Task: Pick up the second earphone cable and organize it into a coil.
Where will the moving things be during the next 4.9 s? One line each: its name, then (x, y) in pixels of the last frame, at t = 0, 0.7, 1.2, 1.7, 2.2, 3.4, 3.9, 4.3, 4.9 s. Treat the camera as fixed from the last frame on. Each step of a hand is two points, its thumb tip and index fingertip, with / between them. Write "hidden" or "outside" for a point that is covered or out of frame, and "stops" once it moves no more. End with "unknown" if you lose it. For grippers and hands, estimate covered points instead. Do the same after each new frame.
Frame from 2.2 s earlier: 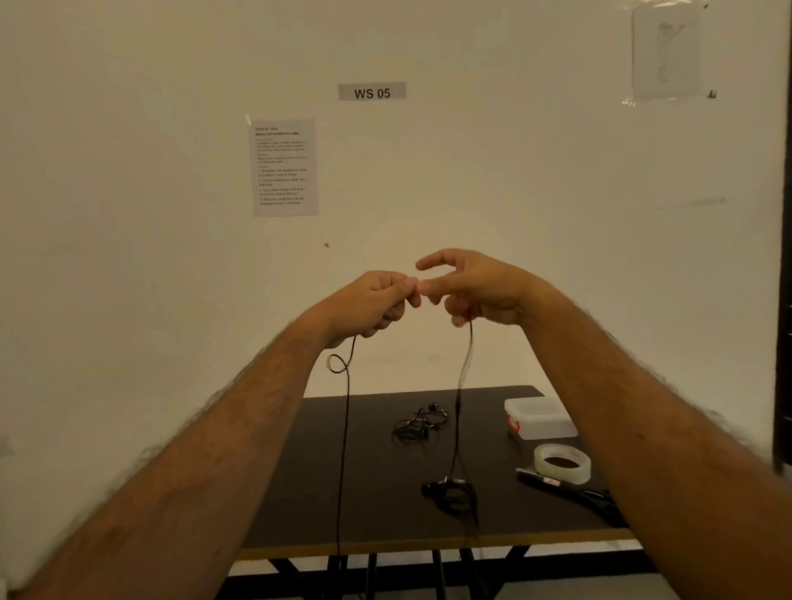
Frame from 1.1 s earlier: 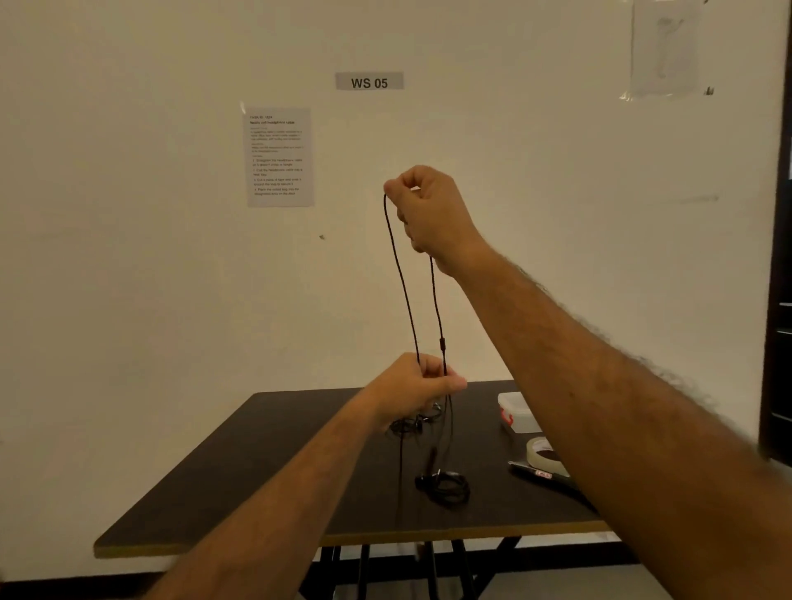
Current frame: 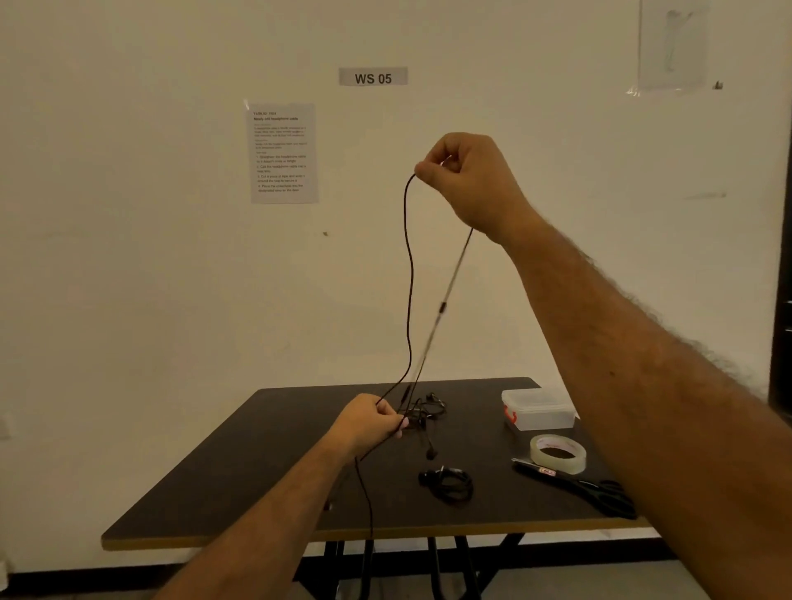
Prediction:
black wired earphones: (407, 198) (429, 354) (400, 374) (393, 360) (396, 357) (435, 352) (399, 315) (427, 317) (431, 290)
left hand: (406, 417)/(400, 432) (401, 377)/(394, 395) (387, 333)/(387, 344) (378, 319)/(378, 330) (343, 326)/(340, 336) (374, 403)/(381, 429) (375, 468)/(396, 457) (410, 319)/(422, 334) (428, 283)/(417, 310)
right hand: (419, 167)/(428, 178) (409, 324)/(453, 321) (397, 419)/(413, 418) (385, 404)/(387, 393) (441, 402)/(454, 404) (423, 329)/(411, 321) (406, 311)/(407, 311) (431, 326)/(426, 316) (413, 312)/(404, 298)

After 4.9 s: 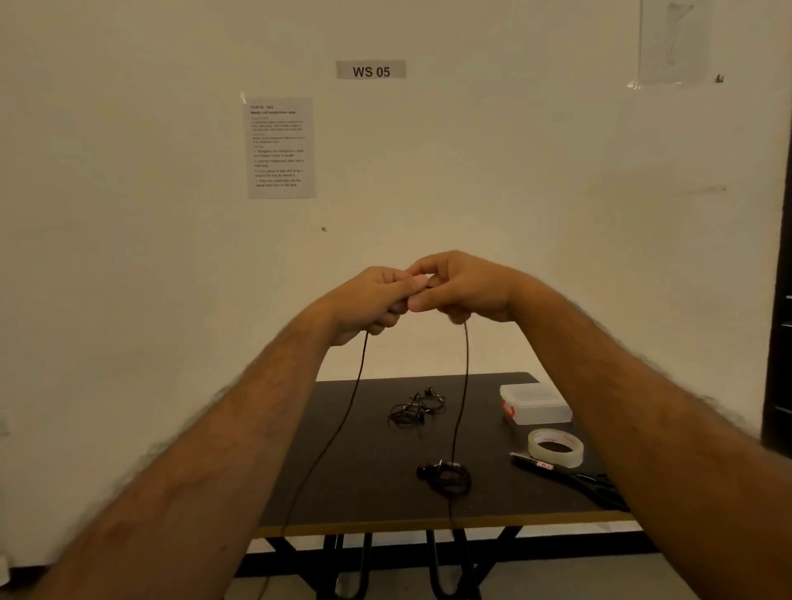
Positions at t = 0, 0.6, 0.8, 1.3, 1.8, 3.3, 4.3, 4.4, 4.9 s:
black wired earphones: (428, 285) (453, 331) (474, 337) (464, 333) (480, 359) (442, 534) (430, 520) (424, 533) (427, 543)
left hand: (425, 278)/(415, 304) (435, 278)/(433, 308) (428, 282)/(423, 311) (416, 276)/(410, 301) (412, 320)/(411, 349) (400, 364)/(422, 390) (420, 488)/(435, 532) (418, 492)/(433, 547) (429, 501)/(429, 543)
right hand: (410, 306)/(402, 292) (419, 303)/(414, 294) (421, 307)/(417, 298) (420, 278)/(419, 266) (428, 284)/(427, 285) (399, 453)/(398, 481) (433, 520)/(429, 521) (432, 520)/(429, 521) (433, 507)/(418, 514)

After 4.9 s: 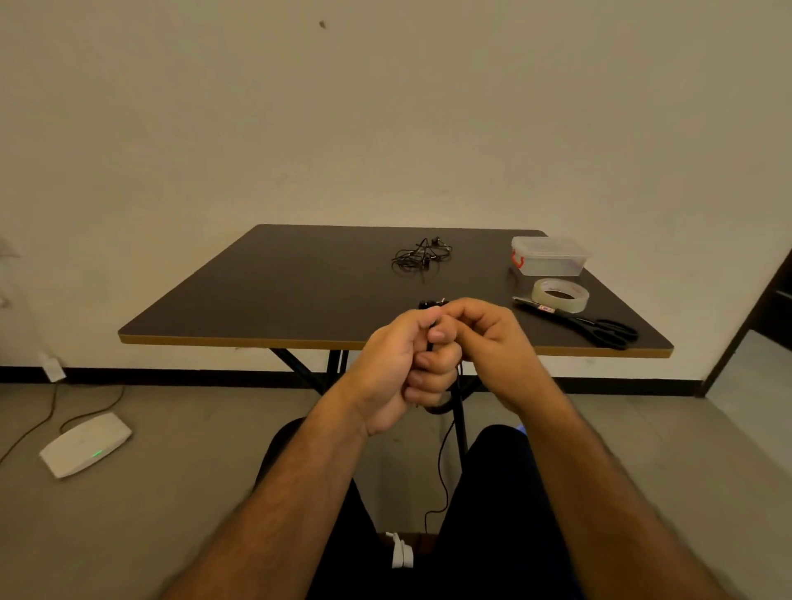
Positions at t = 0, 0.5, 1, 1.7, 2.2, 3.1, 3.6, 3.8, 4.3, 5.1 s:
black wired earphones: (431, 346) (414, 361) (424, 336) (428, 304) (427, 261) (427, 280) (441, 279) (442, 273) (424, 229) (433, 264)
left hand: (437, 310)/(434, 343) (408, 250)/(427, 279) (410, 269)/(423, 303) (426, 274)/(437, 321) (432, 225)/(437, 257) (428, 225)/(438, 271) (447, 234)/(449, 287) (452, 230)/(449, 270) (432, 147)/(454, 178) (444, 219)/(453, 271)
right hand: (439, 319)/(424, 322) (414, 377)/(399, 379) (428, 338)/(424, 349) (437, 279)/(433, 268) (422, 280)/(415, 289) (434, 277)/(424, 287) (451, 251)/(448, 240) (450, 237)/(448, 233) (428, 276)/(414, 283) (452, 252)/(449, 249)

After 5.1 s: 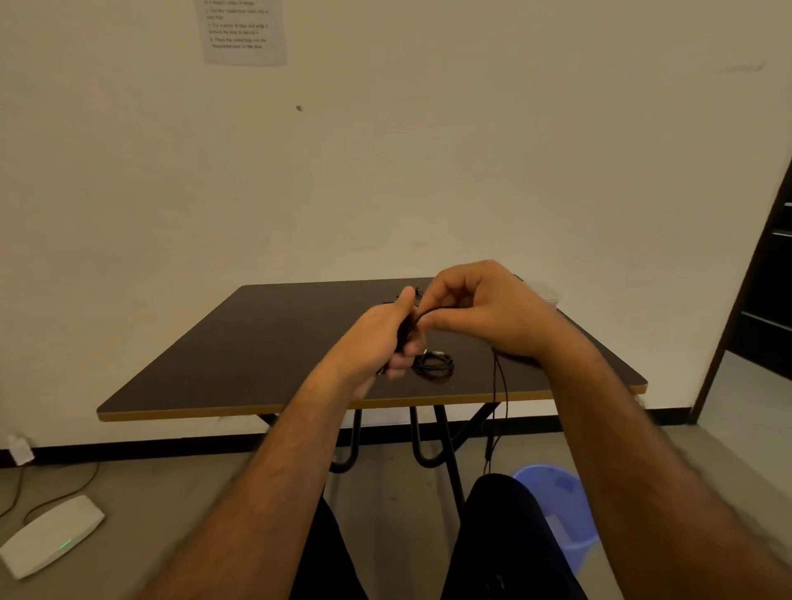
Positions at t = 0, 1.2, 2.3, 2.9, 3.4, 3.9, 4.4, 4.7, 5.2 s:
black wired earphones: (406, 328) (391, 314) (419, 343) (400, 298) (400, 313) (398, 330) (381, 349) (388, 352) (392, 357)
left hand: (413, 286)/(425, 333) (372, 257)/(402, 274) (412, 299)/(430, 360) (402, 257)/(414, 298) (390, 242)/(416, 284) (392, 269)/(415, 302) (359, 312)/(384, 335) (359, 325)/(394, 349) (397, 346)/(401, 340)
right hand: (422, 317)/(419, 313) (389, 365)/(377, 388) (431, 314)/(418, 314) (408, 329)/(392, 342) (401, 347)/(391, 345) (397, 343)/(399, 328) (398, 369)/(397, 333) (382, 380)/(416, 330) (393, 352)/(417, 340)

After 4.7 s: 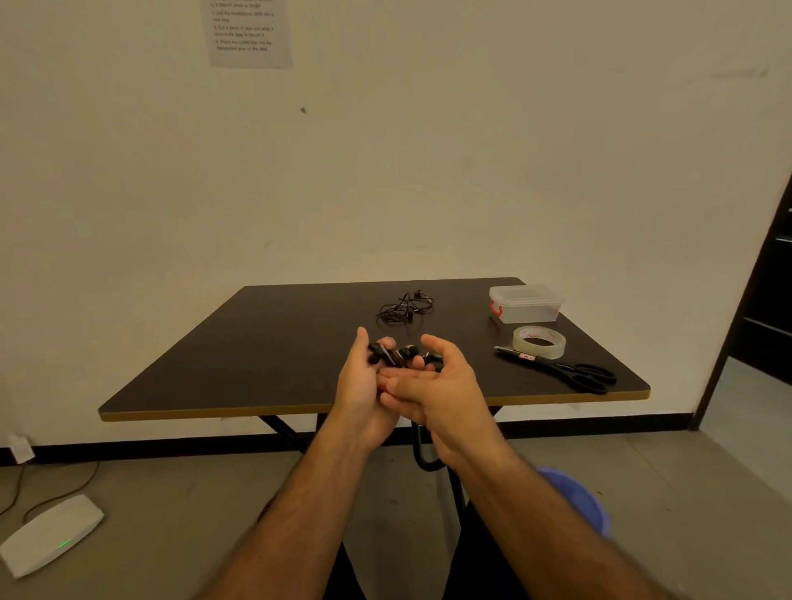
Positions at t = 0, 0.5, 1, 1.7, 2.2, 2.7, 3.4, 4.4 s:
black wired earphones: (391, 355) (395, 360) (401, 375) (411, 390) (393, 397) (386, 385) (362, 361) (349, 364)
left hand: (362, 327)/(397, 352) (400, 349)/(405, 343) (392, 345)/(418, 335) (431, 366)/(432, 393) (407, 350)/(411, 402) (387, 339)/(397, 364) (364, 348)/(369, 346) (347, 347)/(337, 348)
right hand: (386, 383)/(419, 334) (396, 355)/(421, 343) (408, 344)/(409, 336) (425, 374)/(399, 352) (411, 389)/(399, 383) (395, 369)/(395, 369) (370, 341)/(365, 345) (360, 349)/(362, 353)

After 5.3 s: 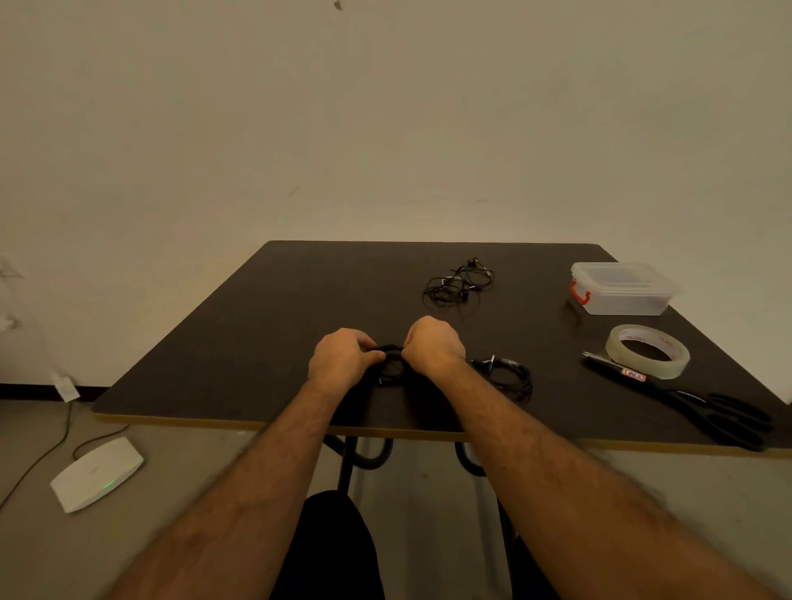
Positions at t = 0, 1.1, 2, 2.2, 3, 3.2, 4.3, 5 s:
black wired earphones: (390, 365) (393, 368) (388, 353) (389, 351) (380, 347) (382, 355) (390, 357) (387, 360)
left hand: (382, 351)/(374, 345) (400, 343)/(385, 331) (381, 347)/(379, 343) (381, 347)/(379, 342) (366, 350)/(373, 342) (377, 368)/(377, 345) (378, 355)/(380, 350) (377, 358)/(376, 356)
right hand: (409, 349)/(409, 348) (410, 348)/(413, 347) (401, 339)/(400, 337) (402, 338)/(399, 336) (401, 344)/(392, 343) (407, 357)/(392, 356) (407, 347)/(395, 345) (370, 330)/(391, 340)

